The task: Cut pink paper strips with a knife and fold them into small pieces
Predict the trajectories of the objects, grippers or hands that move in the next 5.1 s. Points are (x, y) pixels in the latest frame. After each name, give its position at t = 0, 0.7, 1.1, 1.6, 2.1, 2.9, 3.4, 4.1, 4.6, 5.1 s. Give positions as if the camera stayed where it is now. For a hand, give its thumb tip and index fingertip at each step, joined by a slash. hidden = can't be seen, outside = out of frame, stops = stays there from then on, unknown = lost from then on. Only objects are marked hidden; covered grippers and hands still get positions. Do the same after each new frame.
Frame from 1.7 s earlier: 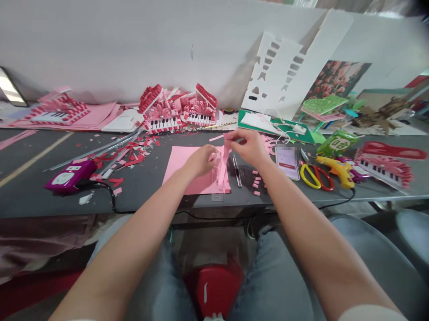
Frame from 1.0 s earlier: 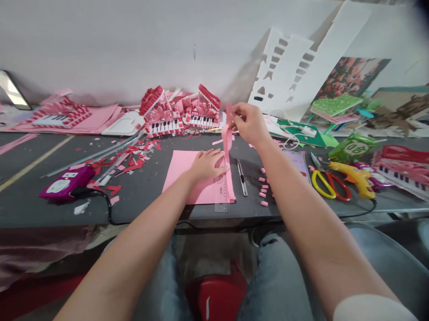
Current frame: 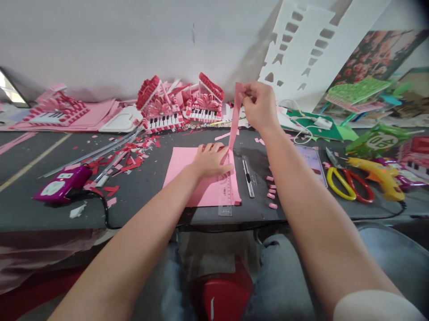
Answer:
pink paper strip: (235, 117) (240, 109) (244, 84) (227, 188) (219, 182) (222, 185) (222, 189) (222, 186) (222, 188) (222, 193)
left hand: (231, 165)/(230, 152) (230, 164)/(230, 153) (229, 156)/(229, 145) (221, 173)/(224, 160) (224, 179)/(219, 170) (222, 180)/(227, 177) (220, 175)/(220, 174) (220, 173)/(221, 176) (226, 178)/(221, 176) (227, 180)/(222, 182)
right hand: (233, 90)/(237, 94) (243, 79)/(244, 83) (248, 61)/(249, 72) (237, 173)/(233, 172) (219, 173)/(223, 171) (223, 174)/(219, 172) (220, 177)/(210, 174) (220, 174)/(214, 173) (222, 177)/(211, 168) (224, 176)/(217, 175)

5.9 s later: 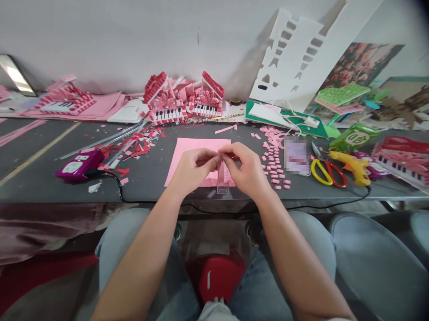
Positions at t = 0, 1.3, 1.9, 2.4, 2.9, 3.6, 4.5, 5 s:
pink paper strip: (221, 169) (222, 167) (221, 170) (221, 170) (220, 171) (217, 176) stops
left hand: (225, 159)/(222, 161) (221, 158)/(221, 160) (222, 160)/(223, 161) (221, 161)/(225, 162) (224, 163)/(225, 164) (219, 167)/(222, 169) stops
right hand: (225, 156)/(218, 156) (226, 156)/(218, 153) (223, 159)/(215, 154) (223, 159)/(217, 157) (226, 161)/(221, 163) (224, 166)/(219, 168) (222, 166)/(222, 170) (221, 170)/(217, 173)

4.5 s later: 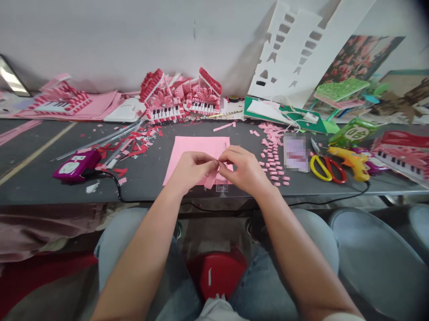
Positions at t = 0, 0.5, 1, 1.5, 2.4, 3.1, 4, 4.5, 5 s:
pink paper strip: (212, 175) (215, 174) (220, 161) (219, 159) (221, 173) (220, 174) (221, 173) (220, 169) (219, 169)
left hand: (217, 164)/(218, 167) (216, 163)/(216, 164) (211, 145)/(216, 159) (221, 153)/(219, 163) (224, 162)/(219, 170) (222, 167)/(215, 174) (224, 168)/(219, 171) stops
right hand: (220, 164)/(220, 168) (219, 167)/(215, 171) (221, 160)/(218, 164) (222, 159)/(218, 165) (221, 167)/(220, 168) (216, 169)/(215, 171) stops

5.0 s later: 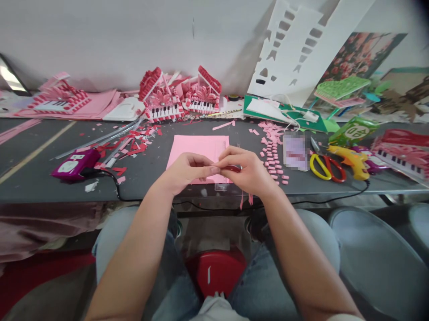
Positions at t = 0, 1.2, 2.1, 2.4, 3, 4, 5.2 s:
right hand: (214, 170)/(217, 174) (215, 169)/(217, 173) (215, 170)/(216, 174) (215, 169)/(215, 172) (216, 168)/(219, 174) (216, 168)/(214, 172) (214, 167)/(209, 169)

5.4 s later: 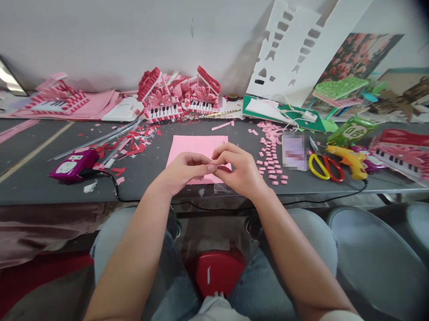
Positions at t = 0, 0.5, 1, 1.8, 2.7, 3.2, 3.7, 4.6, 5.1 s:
left hand: (218, 170)/(215, 169) (216, 170)/(212, 172) (213, 162)/(211, 170) (207, 170)/(208, 175) (215, 172)/(210, 180) (216, 171)/(212, 177) (212, 161)/(210, 177) (216, 166)/(213, 173) (218, 159)/(216, 163)
right hand: (212, 166)/(215, 172) (215, 167)/(210, 171) (212, 165)/(212, 168) (211, 172)/(211, 172) (207, 176)/(214, 177) (209, 172)/(216, 176) (207, 174)/(219, 175) (214, 170)/(215, 173) (218, 156)/(218, 162)

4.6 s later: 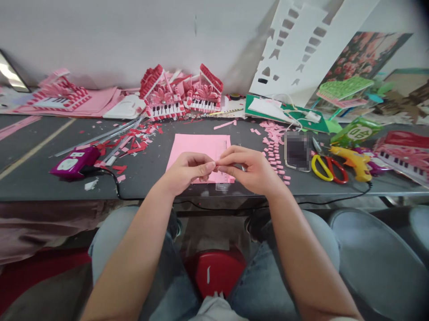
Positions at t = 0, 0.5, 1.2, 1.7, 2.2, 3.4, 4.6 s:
pink paper strip: (216, 166) (217, 158) (218, 158) (213, 156) (214, 158) (222, 160) (229, 164)
yellow hot glue gun: (354, 160) (354, 160) (354, 160) (354, 160) (354, 160) hidden (288, 172)
left hand: (219, 165)/(215, 172) (221, 158)/(218, 162) (219, 157)/(217, 157) (216, 155)/(215, 160) (218, 155)/(216, 163) (223, 159)/(223, 162) (240, 166)/(231, 168)
right hand: (217, 169)/(217, 172) (220, 155)/(220, 161) (234, 144)/(234, 145) (236, 145)/(232, 141) (219, 162)/(217, 166) unknown

